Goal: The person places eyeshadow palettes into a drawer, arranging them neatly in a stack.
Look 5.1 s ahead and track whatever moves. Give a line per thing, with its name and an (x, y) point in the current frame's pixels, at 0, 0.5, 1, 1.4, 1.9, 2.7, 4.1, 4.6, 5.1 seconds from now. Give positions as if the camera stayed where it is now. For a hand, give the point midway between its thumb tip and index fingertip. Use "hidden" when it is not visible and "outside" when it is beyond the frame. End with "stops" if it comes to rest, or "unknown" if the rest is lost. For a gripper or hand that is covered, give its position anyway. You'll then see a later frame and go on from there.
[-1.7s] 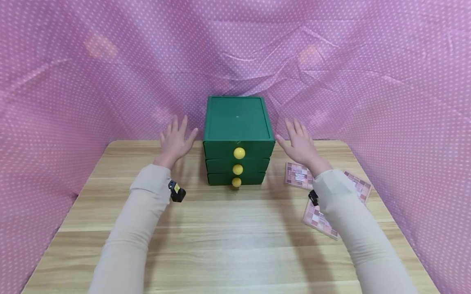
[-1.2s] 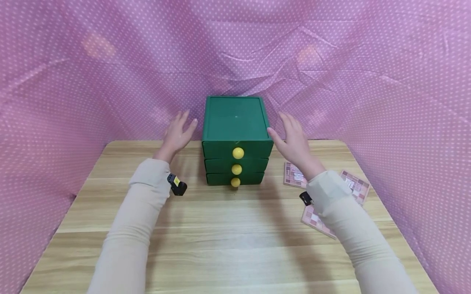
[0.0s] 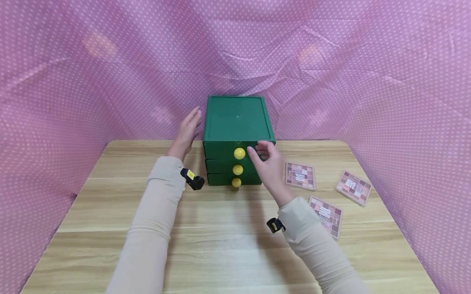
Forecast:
green drawer with yellow knob: (239, 149) (239, 149) (239, 148) (239, 149) (239, 155) (241, 163) (243, 174) (244, 178) (244, 181)
left hand: (197, 110) (202, 112) (205, 114) stops
right hand: (249, 145) (240, 154) (234, 152) (234, 153) (235, 160) (237, 172) (241, 188) (242, 195) (243, 201)

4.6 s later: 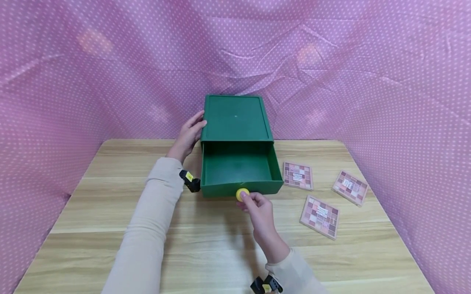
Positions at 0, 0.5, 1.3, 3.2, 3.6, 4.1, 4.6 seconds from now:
pink eyeshadow palette: (319, 217) (319, 217) (319, 217) (319, 217) (320, 216) (318, 214) (315, 205)
right hand: (239, 194) (239, 200) (240, 202) (320, 218) (320, 219) (320, 216) (318, 208)

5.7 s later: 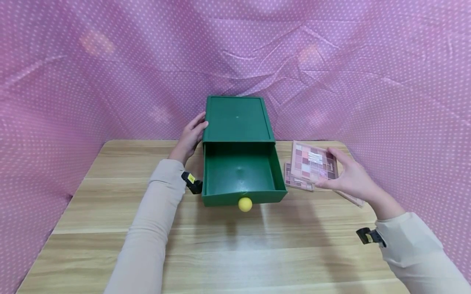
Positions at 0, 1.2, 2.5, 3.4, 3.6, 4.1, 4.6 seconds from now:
pink eyeshadow palette: (314, 164) (246, 162) (226, 176) stops
right hand: (318, 165) (251, 160) (229, 172) (229, 178) (230, 172) (250, 159) (288, 142)

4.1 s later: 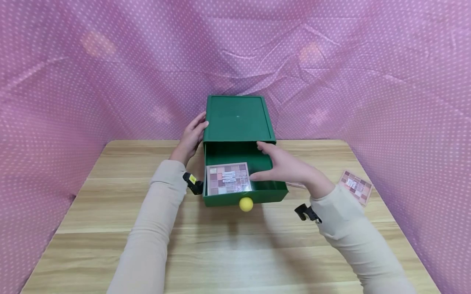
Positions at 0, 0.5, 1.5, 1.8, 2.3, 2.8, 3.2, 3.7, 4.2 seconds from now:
right hand: (251, 158) (289, 140) (297, 170) (298, 175) (296, 180) (297, 182) (297, 183) (298, 182) (302, 177)

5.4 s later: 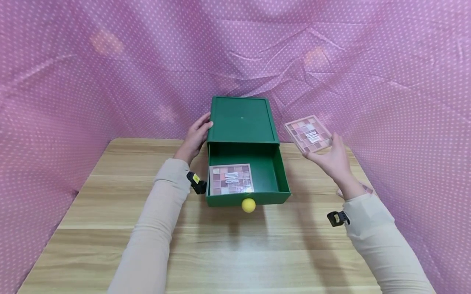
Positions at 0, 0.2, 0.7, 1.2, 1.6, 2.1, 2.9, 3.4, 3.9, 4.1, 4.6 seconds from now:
pink eyeshadow palette: (309, 135) (307, 131) (286, 132) (260, 146) (248, 161) (238, 167) (232, 173) stops
right hand: (309, 145) (310, 139) (292, 143) (272, 152) (262, 162) (250, 166) (241, 171) (241, 173) (241, 165) (245, 159) (283, 131)

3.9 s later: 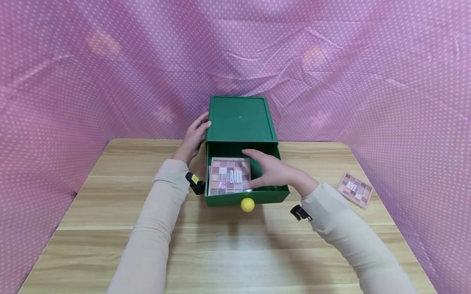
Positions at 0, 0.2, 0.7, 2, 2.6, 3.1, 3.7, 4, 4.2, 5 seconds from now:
right hand: (241, 168) (245, 162) (283, 132) (355, 168) (355, 188) (352, 190) (350, 190) (348, 191) (348, 193) (353, 196)

